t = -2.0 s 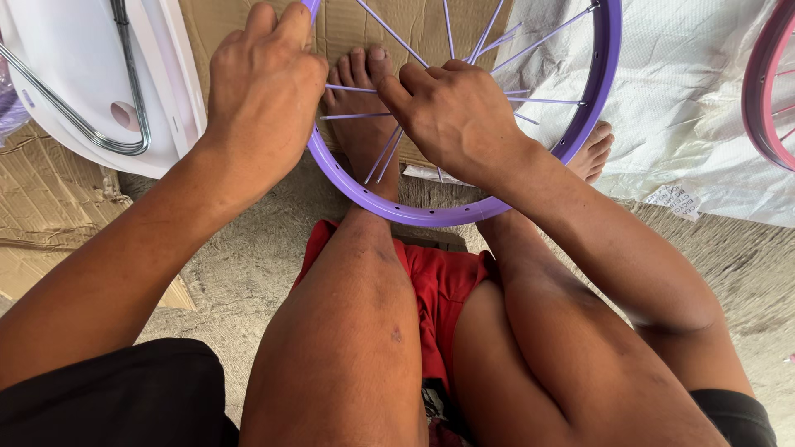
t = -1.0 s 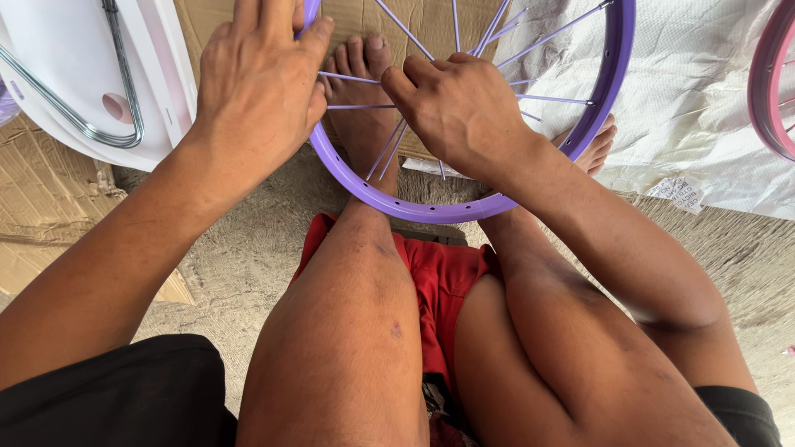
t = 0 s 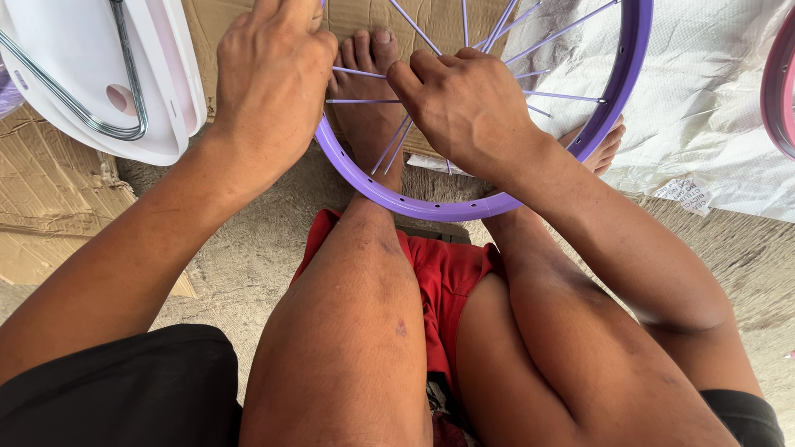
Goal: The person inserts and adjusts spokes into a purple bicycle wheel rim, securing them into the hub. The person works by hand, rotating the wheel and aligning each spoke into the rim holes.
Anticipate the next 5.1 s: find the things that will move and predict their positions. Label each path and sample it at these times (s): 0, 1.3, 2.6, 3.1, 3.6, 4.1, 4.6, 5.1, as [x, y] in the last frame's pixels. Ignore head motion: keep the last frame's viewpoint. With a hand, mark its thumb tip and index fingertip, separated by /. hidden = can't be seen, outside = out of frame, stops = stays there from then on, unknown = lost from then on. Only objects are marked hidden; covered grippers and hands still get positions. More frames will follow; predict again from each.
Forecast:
purple spoked bicycle wheel: [477, 62] [492, 64] [539, 61] [538, 65] [539, 73] [528, 70] [512, 77] [504, 76]
left hand: [324, 53]/[313, 59] [329, 69]/[321, 57] [334, 86]/[332, 77] [340, 79]/[335, 69] [341, 70]/[345, 53] [352, 59]/[336, 62] [371, 134]/[366, 103] [342, 70]/[350, 60]
right hand: [420, 102]/[412, 73] [418, 105]/[416, 75] [434, 139]/[435, 96] [432, 130]/[435, 89] [437, 129]/[439, 98] [438, 122]/[441, 103] [447, 122]/[443, 98] [445, 117]/[442, 97]

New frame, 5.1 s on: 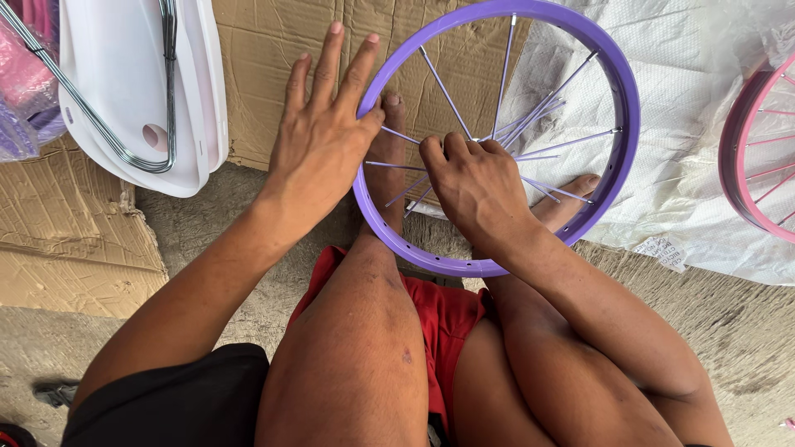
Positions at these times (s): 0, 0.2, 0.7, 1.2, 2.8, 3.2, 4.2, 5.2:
purple spoked bicycle wheel: [493, 140] [495, 140] [491, 140] [471, 136] [482, 131] [492, 138] [481, 140] [479, 144]
left hand: [359, 127]/[366, 120] [376, 121]/[361, 130] [389, 157]/[382, 134] [351, 174]/[339, 136] unknown
right hand: [443, 171]/[441, 154] [443, 169]/[442, 154] [445, 168]/[440, 152] [434, 189]/[432, 186] [441, 195]/[436, 177] [445, 198]/[447, 183] [436, 191]/[444, 186] [434, 198]/[442, 189]

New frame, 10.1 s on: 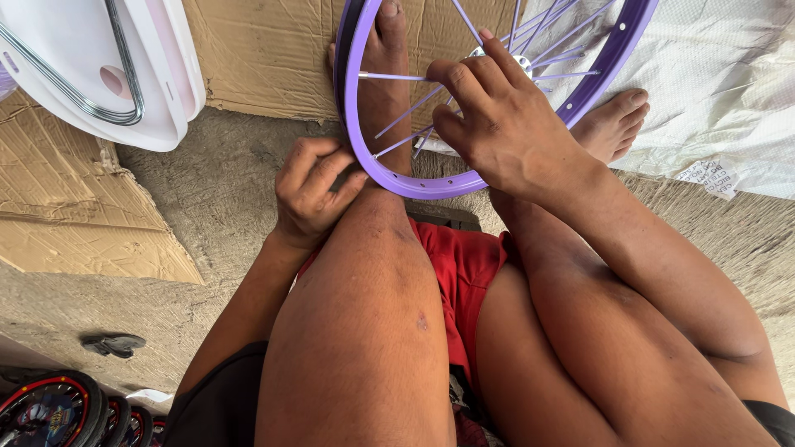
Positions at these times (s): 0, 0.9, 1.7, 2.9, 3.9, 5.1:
purple spoked bicycle wheel: [499, 56] [512, 41] [592, 33] [585, 37] [584, 41] [579, 40]
left hand: [366, 165]/[355, 154] [367, 152]/[354, 142] [417, 53]/[409, 52] [406, 52]/[399, 58] [405, 65]/[395, 62] [403, 67]/[392, 68]
right hand: [449, 130]/[454, 117] [445, 124]/[450, 112] [486, 79]/[506, 65] [477, 88]/[499, 71] stops

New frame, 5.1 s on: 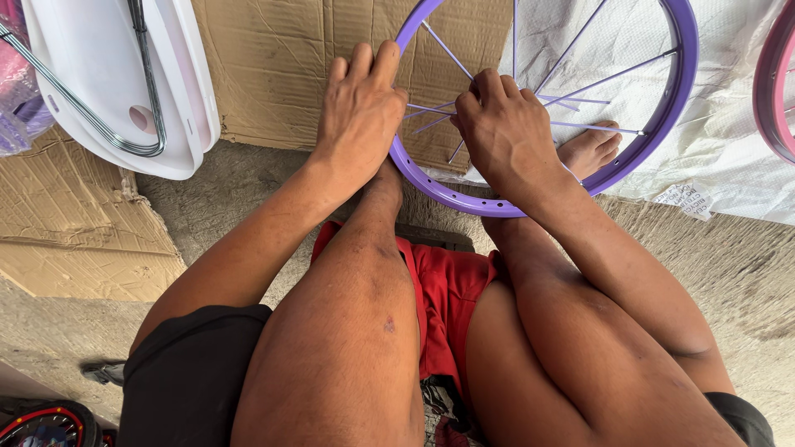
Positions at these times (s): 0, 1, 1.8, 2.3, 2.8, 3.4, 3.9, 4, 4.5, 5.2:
purple spoked bicycle wheel: [539, 84] [534, 91] [527, 92] [525, 92] [521, 89] [517, 85] [515, 89] [516, 87] [504, 82] [523, 77]
left hand: [393, 107]/[384, 107] [411, 98]/[397, 106] [402, 104]/[392, 106] [396, 101]/[392, 98] [363, 60]/[365, 45] [454, 146]/[449, 140] [465, 156]/[470, 114] [480, 154]/[486, 87] [500, 114]/[494, 86] [515, 106]/[515, 101]

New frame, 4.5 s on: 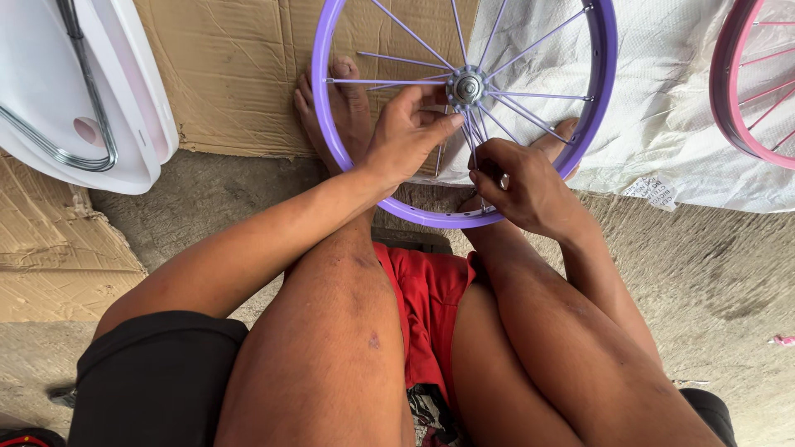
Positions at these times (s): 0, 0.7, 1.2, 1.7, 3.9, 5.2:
purple spoked bicycle wheel: [466, 84] [485, 78] [502, 77] [503, 69] [509, 86] [533, 68]
left hand: [464, 117]/[457, 88] [478, 108]/[479, 103] [467, 132]/[471, 135] [473, 127]/[475, 128] [373, 81]/[363, 73] [410, 151]/[403, 137]
right hand: [477, 176]/[484, 171] [494, 167]/[496, 161] [514, 158]/[521, 154] [477, 152]/[474, 123] [449, 162]/[451, 161] [453, 132]/[461, 130]

